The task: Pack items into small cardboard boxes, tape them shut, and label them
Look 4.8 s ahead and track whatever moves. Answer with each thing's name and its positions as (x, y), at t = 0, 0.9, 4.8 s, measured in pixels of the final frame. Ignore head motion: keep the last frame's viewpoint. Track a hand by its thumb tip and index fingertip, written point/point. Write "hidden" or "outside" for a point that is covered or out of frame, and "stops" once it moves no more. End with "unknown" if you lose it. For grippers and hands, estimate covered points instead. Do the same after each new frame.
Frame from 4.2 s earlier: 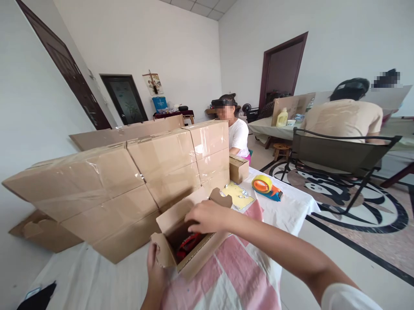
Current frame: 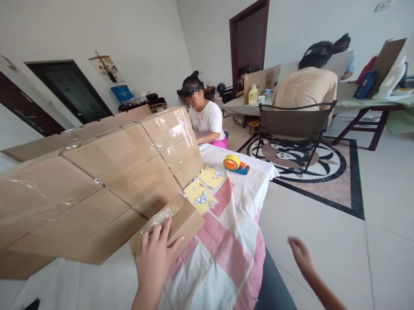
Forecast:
small cardboard box with glossy tape: (168, 228) (168, 241) (164, 246)
orange and blue tape dispenser: (235, 164) (229, 170) (224, 184)
left hand: (176, 235)/(168, 220) (173, 244)/(166, 227) outside
right hand: (287, 221)/(286, 222) (226, 163)/(228, 164) (217, 170)/(222, 176)

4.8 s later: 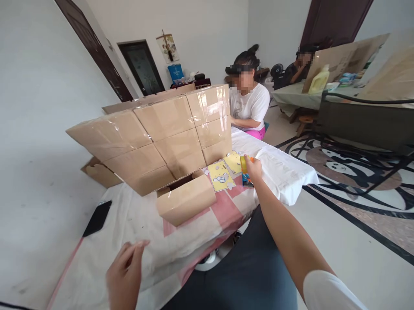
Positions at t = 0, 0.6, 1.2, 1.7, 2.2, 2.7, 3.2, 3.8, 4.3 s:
strip of clear tape: hidden (170, 193) (186, 181) (182, 186) (179, 188) (181, 191) stops
left hand: (144, 244)/(148, 242) (174, 200)/(180, 203) (171, 207)/(172, 205) (181, 200)/(176, 188) (185, 202)/(187, 192) (184, 202)/(189, 195) (189, 208)/(192, 206) (193, 209)/(198, 206) (196, 211)/(202, 210)
right hand: (244, 154)/(247, 162) (176, 187)/(178, 192) (204, 156)/(209, 161) (184, 180)/(188, 181) (185, 181)/(188, 182) (229, 164)/(226, 165) (224, 182)/(218, 181) (217, 180)/(219, 176) (223, 169)/(219, 169)

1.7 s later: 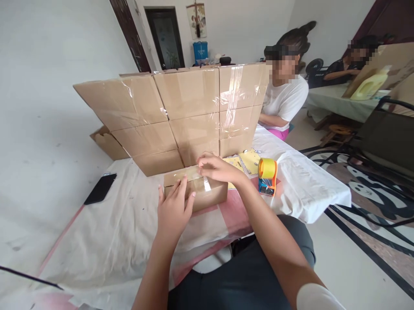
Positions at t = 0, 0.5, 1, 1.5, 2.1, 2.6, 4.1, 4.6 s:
small label sticker: hidden hidden hidden hidden hidden (239, 163) (239, 155) (240, 154)
left hand: (191, 193)/(187, 178) (195, 196)/(198, 185) (193, 197)/(201, 190) (199, 205)/(204, 204) (204, 207)/(210, 206) (207, 210)/(214, 211) (238, 154)/(238, 157) (241, 155)/(237, 150)
right hand: (200, 172)/(204, 174) (198, 173)/(201, 174) (250, 163)/(246, 164) (238, 182)/(231, 179) (230, 178)/(232, 174) (241, 167)/(235, 167) (243, 156)/(242, 156) (239, 151)/(240, 155)

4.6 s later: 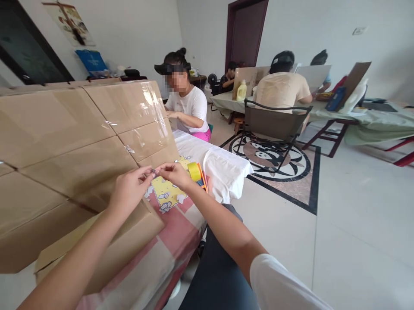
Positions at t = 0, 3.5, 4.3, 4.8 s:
small cardboard box with glossy tape: (103, 250) (95, 246) (83, 258) (78, 228)
small label sticker: (154, 172) hidden (145, 214) (139, 199)
right hand: (150, 171)/(155, 173) (162, 212)/(156, 216) (150, 235)/(139, 218) (140, 223)/(137, 201)

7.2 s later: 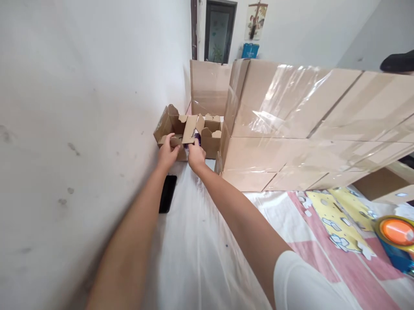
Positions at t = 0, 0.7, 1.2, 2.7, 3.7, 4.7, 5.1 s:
small cardboard box with torn flaps: (175, 132) (264, 262) (264, 241) (309, 254) (331, 274) (330, 259) (327, 257)
purple tissue pack: (196, 139) (349, 253) (333, 256) (360, 272) (335, 226) (295, 246) (295, 246)
left hand: (180, 147)/(176, 134) outside/(197, 265) (198, 283)/(209, 233) (242, 297)/(244, 247) (321, 301)/(286, 250) (274, 264)/(267, 240) (277, 250)/(260, 216)
right hand: (192, 150)/(187, 146) outside (347, 287)/(341, 242) (386, 290)/(344, 266) (334, 256)/(357, 191) outside/(384, 211) (377, 254)/(345, 240)

